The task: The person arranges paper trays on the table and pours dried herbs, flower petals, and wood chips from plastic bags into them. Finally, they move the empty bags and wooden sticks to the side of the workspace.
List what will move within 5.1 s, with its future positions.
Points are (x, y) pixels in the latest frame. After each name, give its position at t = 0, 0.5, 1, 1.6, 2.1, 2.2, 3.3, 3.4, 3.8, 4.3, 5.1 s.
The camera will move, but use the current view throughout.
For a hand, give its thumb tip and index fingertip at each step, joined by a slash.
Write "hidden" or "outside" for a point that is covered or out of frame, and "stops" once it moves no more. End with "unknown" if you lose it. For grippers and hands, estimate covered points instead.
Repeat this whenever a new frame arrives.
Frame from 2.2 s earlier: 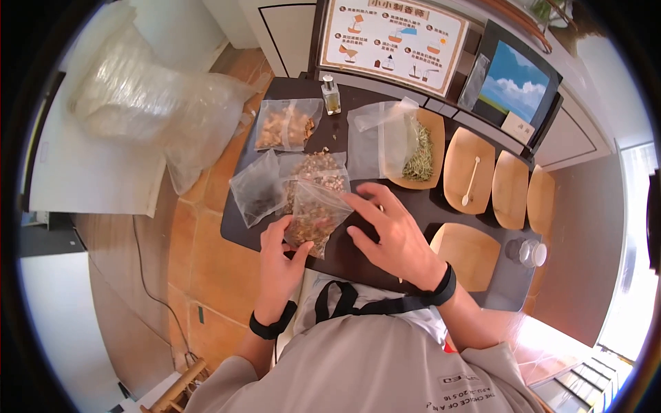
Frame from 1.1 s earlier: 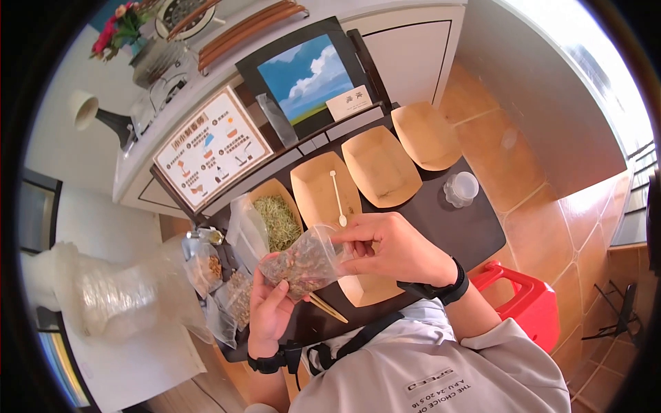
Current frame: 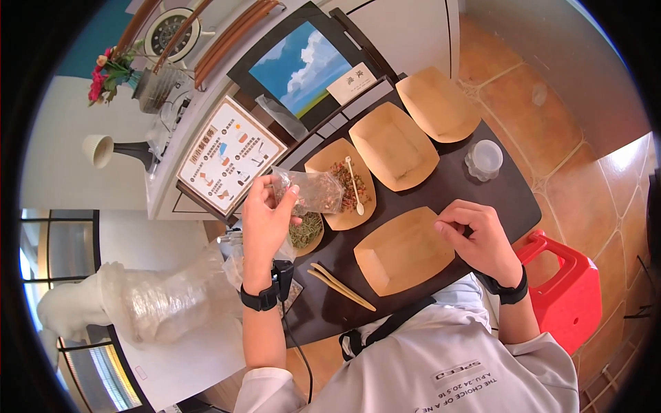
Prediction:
clear plastic bag for flower petals: (308, 192) (304, 182) (304, 183) (302, 187) (293, 178) (293, 176) (283, 231) (286, 245) (338, 302) (343, 304) (343, 304)
left hand: (294, 186)/(282, 180) (292, 175)/(275, 165) (285, 183)/(269, 167) (269, 186)/(271, 174) (267, 174)/(270, 163) (263, 175)/(269, 164) (259, 266)/(255, 256) (268, 282)/(262, 272) (308, 331)/(300, 314) (270, 323)/(238, 311) (265, 332)/(245, 319)
right hand: (441, 226)/(442, 226) (419, 229)/(417, 225) (364, 218)/(371, 216) (360, 220)/(369, 218) (383, 215)/(381, 211) (384, 215)/(380, 211) (378, 217)/(371, 207) (374, 220)/(368, 210) (360, 228)/(351, 205) (354, 221)/(349, 215) (351, 239)/(348, 231)

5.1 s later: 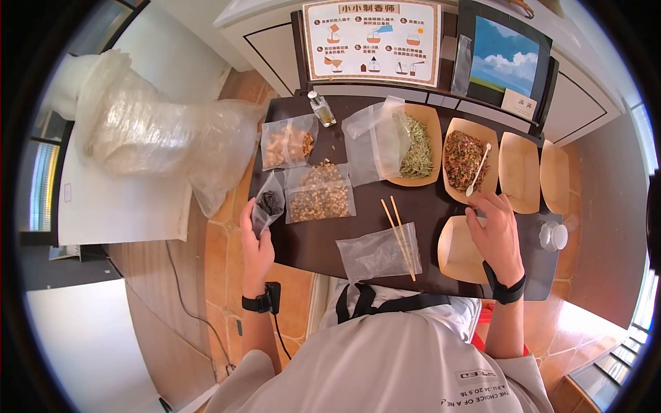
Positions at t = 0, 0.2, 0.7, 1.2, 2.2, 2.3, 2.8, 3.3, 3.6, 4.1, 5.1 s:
clear plastic bag for dark herb sticks: (268, 203) (268, 196) (503, 204) (524, 177) (511, 173) (501, 171) (298, 228) (294, 246) stops
left hand: (264, 230)/(252, 201) (276, 225)/(259, 192) (485, 211)/(492, 185) (530, 162)/(522, 163) (510, 163)/(511, 161) (500, 165)/(503, 156) (284, 234)/(278, 206) (264, 227)/(244, 219) (293, 191)/(278, 178) (298, 211)/(276, 193) (310, 212)/(285, 166)
right hand: (472, 212)/(472, 204) (474, 221)/(474, 209) (508, 235)/(502, 230) (520, 214)/(527, 199) (513, 216)/(522, 208) (541, 213)/(547, 204) (553, 182)/(557, 182) (558, 171)/(561, 169) (522, 181)/(521, 174) (341, 162)/(329, 152) (331, 155)/(317, 160)

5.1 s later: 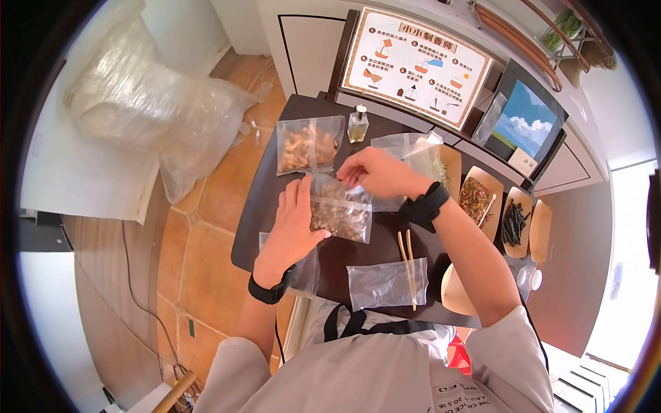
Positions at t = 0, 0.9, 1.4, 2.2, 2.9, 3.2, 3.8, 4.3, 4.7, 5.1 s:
clear plastic bag for diced roots: (340, 209) (341, 206) (341, 220) (285, 231) (286, 232) (286, 225) (277, 226) (293, 227) (405, 259) (461, 277)
left hand: (325, 232)/(309, 177) (320, 222)/(302, 167) (301, 266)/(287, 246) (257, 225)/(289, 206) (248, 225)/(277, 210) (251, 226)/(268, 205) (264, 220)/(299, 211) (273, 220)/(311, 217) (369, 239)/(394, 226) (459, 271)/(457, 247)
right hand: (361, 177)/(343, 178) (384, 228)/(383, 221) (387, 237)/(381, 229) (355, 229)/(355, 210) (341, 176)/(346, 176) (342, 183)/(343, 181) (337, 183)/(336, 178) (356, 184)/(352, 177) (511, 257)/(512, 250) (504, 309)/(504, 305)

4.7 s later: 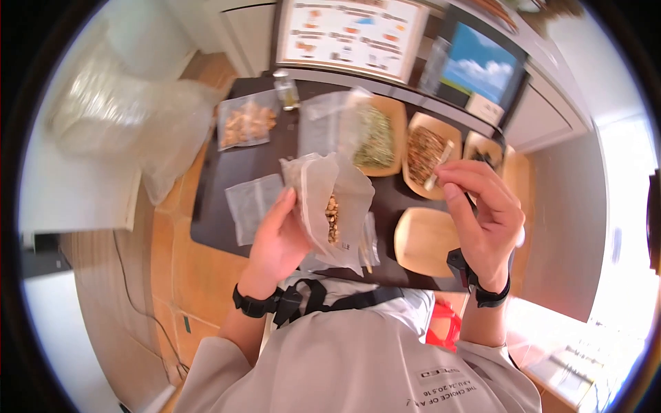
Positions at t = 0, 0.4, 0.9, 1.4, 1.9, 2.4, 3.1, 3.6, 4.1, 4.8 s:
clear plastic bag for diced roots: (330, 209) (399, 227) (431, 218) (445, 228) (436, 239) (444, 254) (427, 271) (449, 264) (389, 250) (253, 215)
left hand: (285, 190)/(315, 175) (402, 219)/(402, 195) (443, 221)/(439, 200) (449, 229)/(455, 207) (416, 236)/(434, 215) (424, 237)/(440, 231) (400, 257)/(420, 252) (424, 246)/(439, 241) (363, 215)/(368, 191) (202, 151)/(200, 145)
right hand: (449, 188)/(445, 176) (480, 268)/(479, 263) (475, 263)/(474, 259) (481, 252)/(484, 242) (472, 258)/(475, 252) (481, 271)/(484, 264) (472, 287)/(476, 284) (475, 285)/(478, 276) (454, 269)/(457, 263) (288, 163)/(287, 162)

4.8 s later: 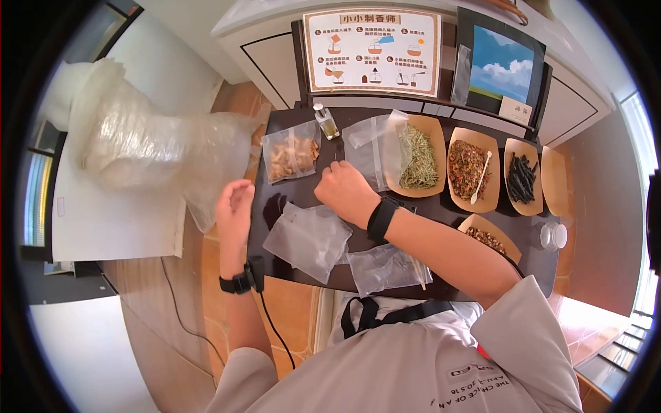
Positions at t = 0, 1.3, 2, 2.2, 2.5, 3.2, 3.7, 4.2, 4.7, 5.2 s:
clear plastic bag for wood chips: (290, 153) (291, 158) (288, 159) (289, 155) (348, 161) (523, 181) (541, 168) (542, 170) (547, 167) (564, 173)
left hand: (251, 188)/(248, 182) (263, 156)/(265, 151) (264, 159)/(270, 152) (261, 156)/(271, 149) (323, 160)/(338, 145) (524, 169)/(530, 182) (548, 151)/(546, 157) (553, 163)/(544, 162) (563, 159)/(553, 158) (577, 180)/(572, 161)
right hand: (337, 192)/(336, 191) (316, 187)/(317, 160) (302, 170)/(304, 161) (315, 170)/(307, 159) (462, 161)/(457, 135) (561, 249)/(549, 251) (553, 271)/(545, 274) (553, 273)/(548, 275) (550, 272)/(544, 273) (547, 276)/(542, 278)

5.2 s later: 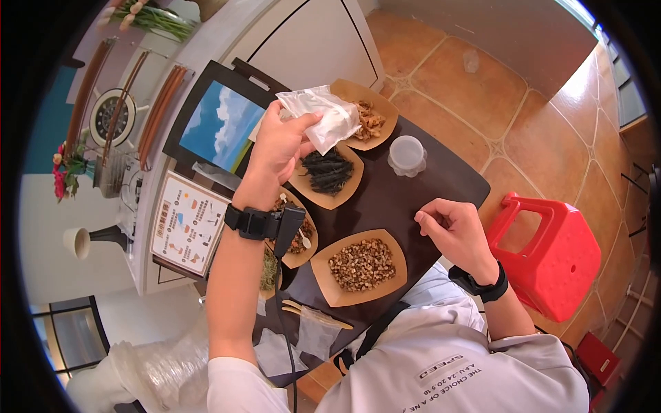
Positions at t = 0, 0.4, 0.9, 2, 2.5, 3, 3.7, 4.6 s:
clear plastic bag for flower petals: (316, 333) (316, 333) (316, 333) (316, 333) (311, 336) (274, 350) (263, 338) (244, 346)
clear plastic bag for wood chips: (320, 117) (320, 117) (317, 135) (275, 356) (278, 352) (266, 341) hidden hidden
left hand: (319, 111)/(305, 101) (316, 126)/(301, 103) (310, 152)/(305, 129) (263, 369)/(263, 367) (295, 356)/(271, 344) (280, 345)/(258, 333) (270, 352)/(249, 339) (266, 311)/(232, 298)
right hand: (421, 215)/(422, 220) (420, 216)/(421, 221) (395, 211)/(395, 211) (317, 350)/(312, 340) (323, 344)/(307, 335) (287, 370)/(271, 361) (292, 371)/(272, 348) (315, 354)/(307, 346)

